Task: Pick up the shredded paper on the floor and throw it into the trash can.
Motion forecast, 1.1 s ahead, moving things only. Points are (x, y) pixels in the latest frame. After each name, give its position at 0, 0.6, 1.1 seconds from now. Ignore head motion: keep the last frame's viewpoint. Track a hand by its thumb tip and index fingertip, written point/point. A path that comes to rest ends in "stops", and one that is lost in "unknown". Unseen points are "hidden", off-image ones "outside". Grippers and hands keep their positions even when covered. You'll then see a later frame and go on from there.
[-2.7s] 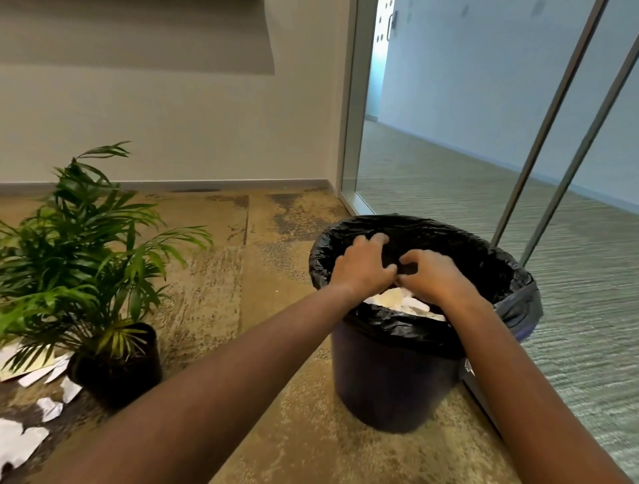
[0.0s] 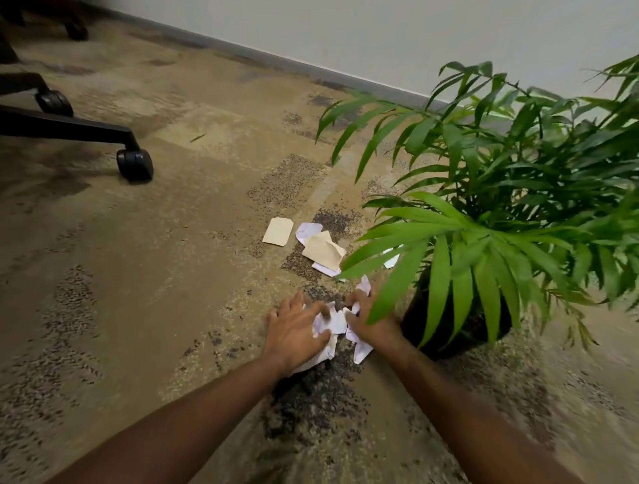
bunch of white paper scraps: (335, 329) (348, 358) (355, 393)
left hand: (331, 326)/(327, 310) (317, 385)/(340, 324) (341, 401)/(341, 366)
right hand: (350, 304)/(351, 300) (358, 407)/(345, 334) (355, 387)/(354, 375)

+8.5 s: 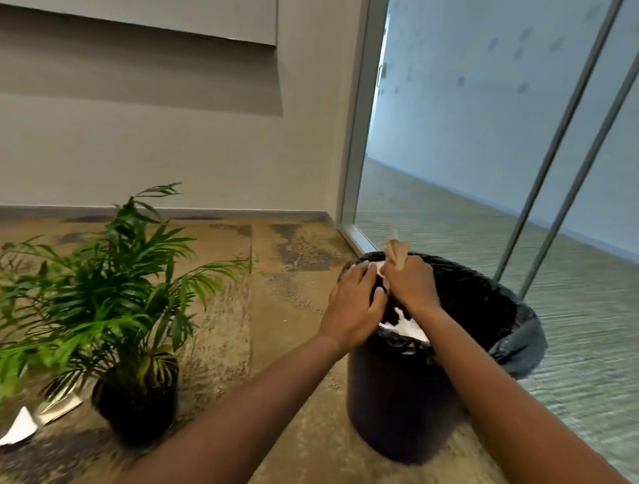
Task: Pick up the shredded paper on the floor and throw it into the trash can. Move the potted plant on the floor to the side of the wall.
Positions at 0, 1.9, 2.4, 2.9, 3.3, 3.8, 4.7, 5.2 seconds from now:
small bunch of white and cream paper scraps: (40, 417) hidden hidden (27, 426) (211, 319) (417, 285) hidden hidden

